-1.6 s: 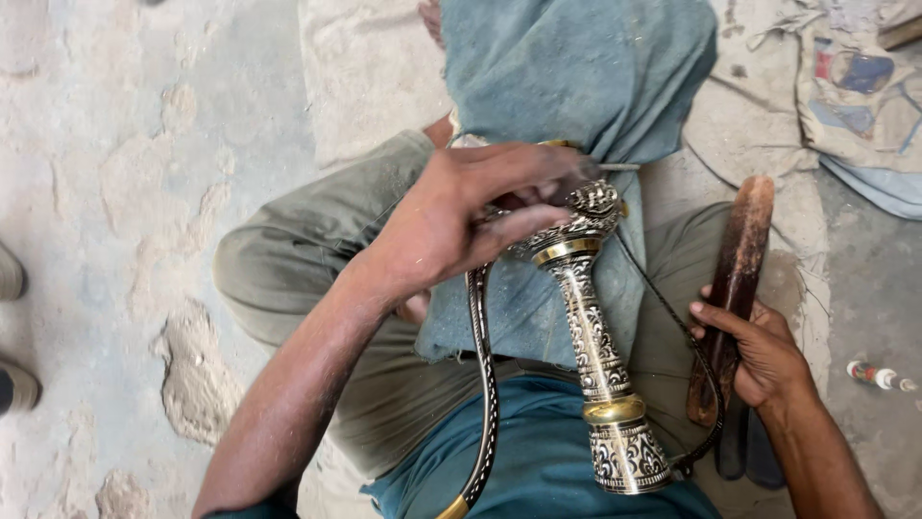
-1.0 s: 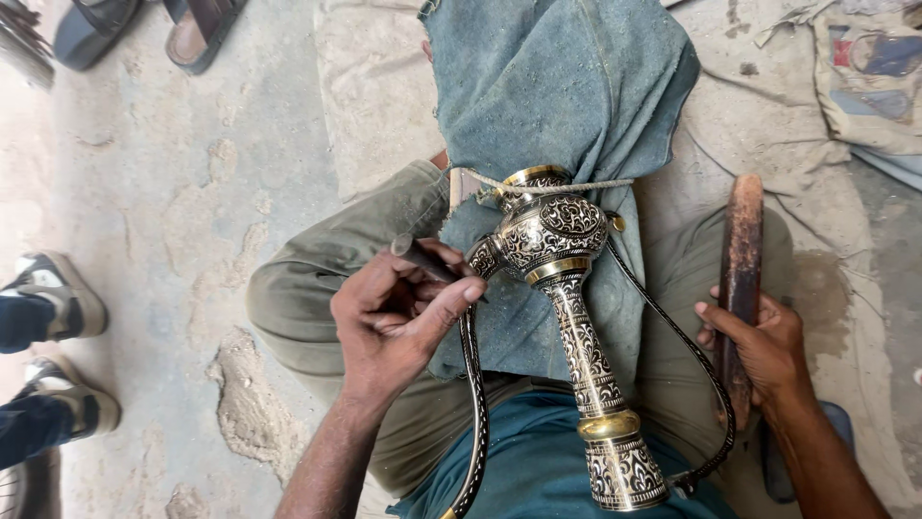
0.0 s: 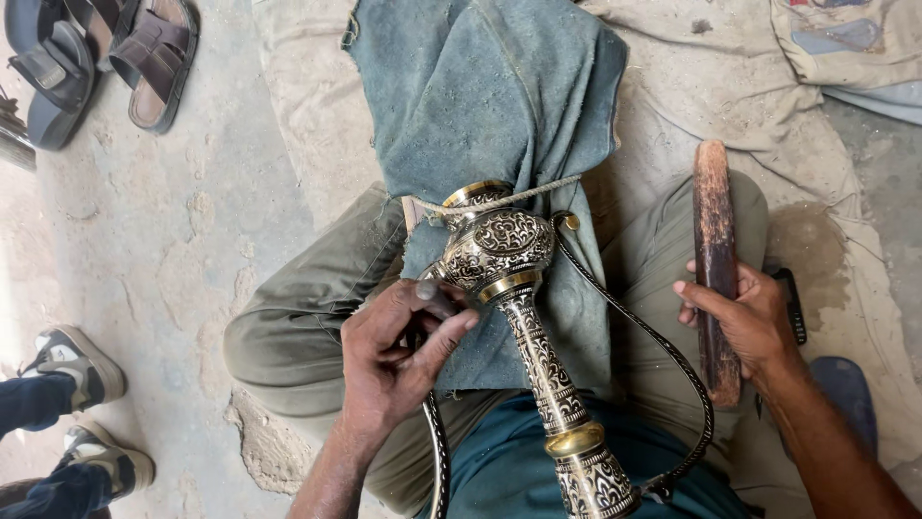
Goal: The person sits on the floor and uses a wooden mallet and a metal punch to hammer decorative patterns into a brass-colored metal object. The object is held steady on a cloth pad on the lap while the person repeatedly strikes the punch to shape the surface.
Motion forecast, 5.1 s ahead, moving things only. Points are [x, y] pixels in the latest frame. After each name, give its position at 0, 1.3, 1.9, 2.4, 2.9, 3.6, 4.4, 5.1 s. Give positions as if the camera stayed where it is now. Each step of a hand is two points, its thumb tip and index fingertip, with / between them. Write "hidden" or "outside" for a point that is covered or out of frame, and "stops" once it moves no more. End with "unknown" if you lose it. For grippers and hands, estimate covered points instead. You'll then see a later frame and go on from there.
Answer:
engraved brass ewer: [524, 324] [524, 324] [524, 324] [524, 324] [500, 316] [493, 332] [495, 333] [533, 305]
wooden stick mallet: [716, 271] [715, 273] [698, 173] [768, 245] [650, 293] [624, 314] hidden hidden
metal punch: [439, 301] [540, 166] [540, 194] [545, 159] [596, 447] [511, 446] [327, 435] [325, 354]
left hand: [468, 321]/[453, 300] [532, 213]/[534, 171] [524, 233]/[541, 178] [547, 200]/[550, 149] [574, 451]/[584, 436] [546, 456]/[516, 488] [323, 469]/[369, 453] [319, 371]/[311, 365]
right hand: [688, 292]/[694, 275] [683, 306]/[684, 266] [696, 263]/[707, 233] [718, 243]/[733, 210] [674, 349]/[685, 269] [598, 429]/[582, 388] [620, 377]/[577, 349] [621, 267]/[611, 238]

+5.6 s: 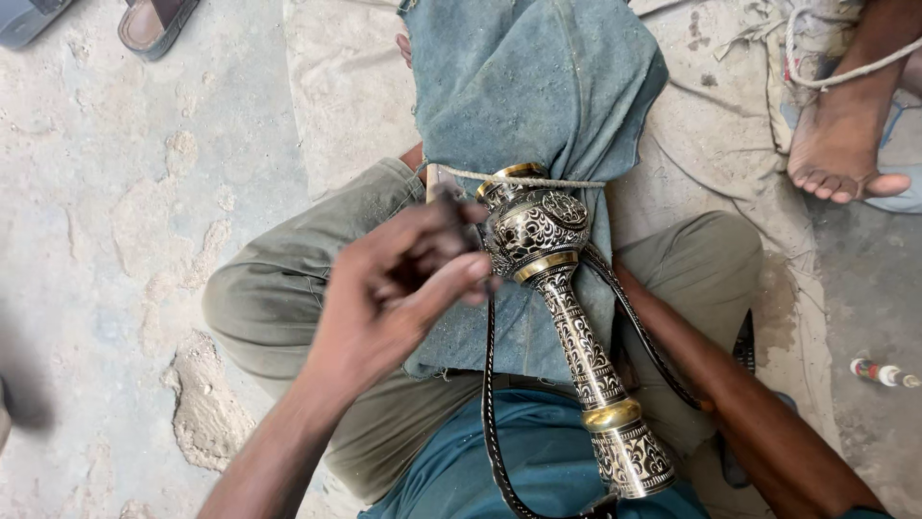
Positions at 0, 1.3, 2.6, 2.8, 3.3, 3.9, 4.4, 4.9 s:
wooden stick mallet: hidden [790, 391] [772, 214] [797, 203] [752, 255] [764, 243] [754, 257] [859, 202]
metal punch: [454, 223] [661, 201] [615, 175] [616, 179] [617, 189] [635, 189] [630, 201] [520, 165]
left hand: [478, 265]/[481, 247] [640, 225]/[692, 182] [601, 209]/[614, 154] [604, 213]/[619, 157] [612, 221]/[634, 166] [613, 226]/[640, 167] [607, 226]/[638, 173] [519, 211]/[514, 149]
right hand: [611, 247]/[595, 246] [745, 350]/[761, 340] [792, 301]/[802, 203] [798, 299]/[816, 200] [791, 317]/[794, 222] [748, 319]/[777, 243] [758, 314]/[781, 240] [753, 309]/[784, 282]

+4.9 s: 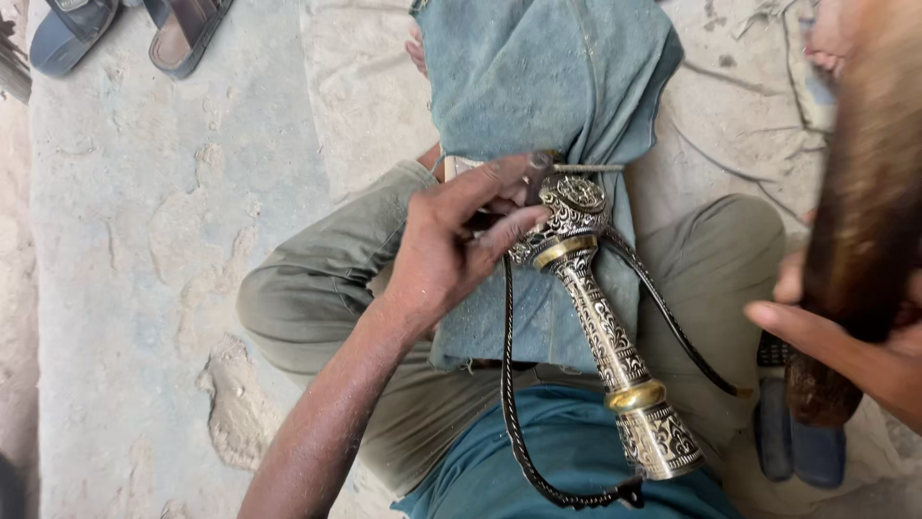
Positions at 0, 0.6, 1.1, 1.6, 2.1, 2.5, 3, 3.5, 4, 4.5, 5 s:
wooden stick mallet: [862, 202] [801, 134] [736, 189] [740, 193] [726, 163] [733, 133] [783, 119] [742, 191] [751, 241] [812, 153] outside
metal punch: [534, 179] [531, 185] [531, 194] [540, 194] [541, 186] [541, 192] [544, 187] [546, 197] [539, 175] [558, 191] [561, 191]
left hand: [536, 223]/[528, 164] [532, 232]/[527, 164] [538, 227]/[532, 171] [547, 225]/[538, 175] [551, 221]/[541, 165] [553, 224]/[545, 170] [551, 222]/[546, 169] [551, 220]/[544, 176] [542, 215]/[535, 156] [553, 234]/[560, 169] [553, 236]/[560, 174]
right hand: [766, 310]/[794, 283] [857, 247]/[888, 218] [833, 241]/[849, 203] [831, 220]/[830, 171] [842, 224]/[823, 158] [858, 206]/[827, 128] [850, 244]/[809, 170] [864, 204]/[824, 166] [871, 201]/[833, 179] [872, 173]/[847, 156] [874, 136]/[856, 123]

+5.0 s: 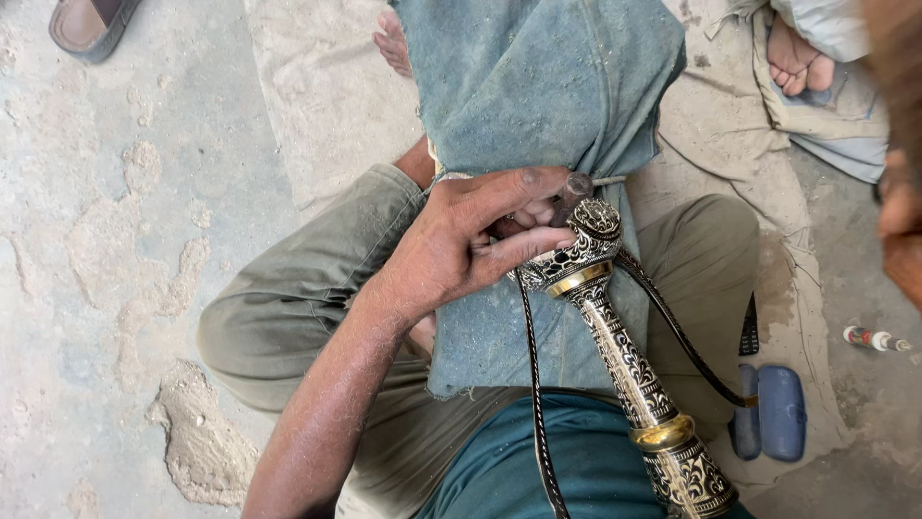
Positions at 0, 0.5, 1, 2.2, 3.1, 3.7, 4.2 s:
wooden stick mallet: [900, 94] [875, 90] [851, 87] [776, 166] outside hidden hidden
metal punch: [571, 198] [571, 191] [563, 191] [563, 198] [544, 190] [539, 195] [567, 232]
left hand: [562, 244]/[571, 180] [566, 242]/[576, 170] [560, 242]/[568, 171] [563, 242]/[566, 172] [552, 239]/[541, 183] [538, 243]/[540, 175] [558, 266]/[576, 210]
right hand: [816, 140]/[798, 127] [809, 137]/[797, 127] [807, 142]/[802, 134] [804, 152]/[813, 148] [808, 150]/[829, 153] [829, 147]/[855, 154] [867, 221]/[900, 236]

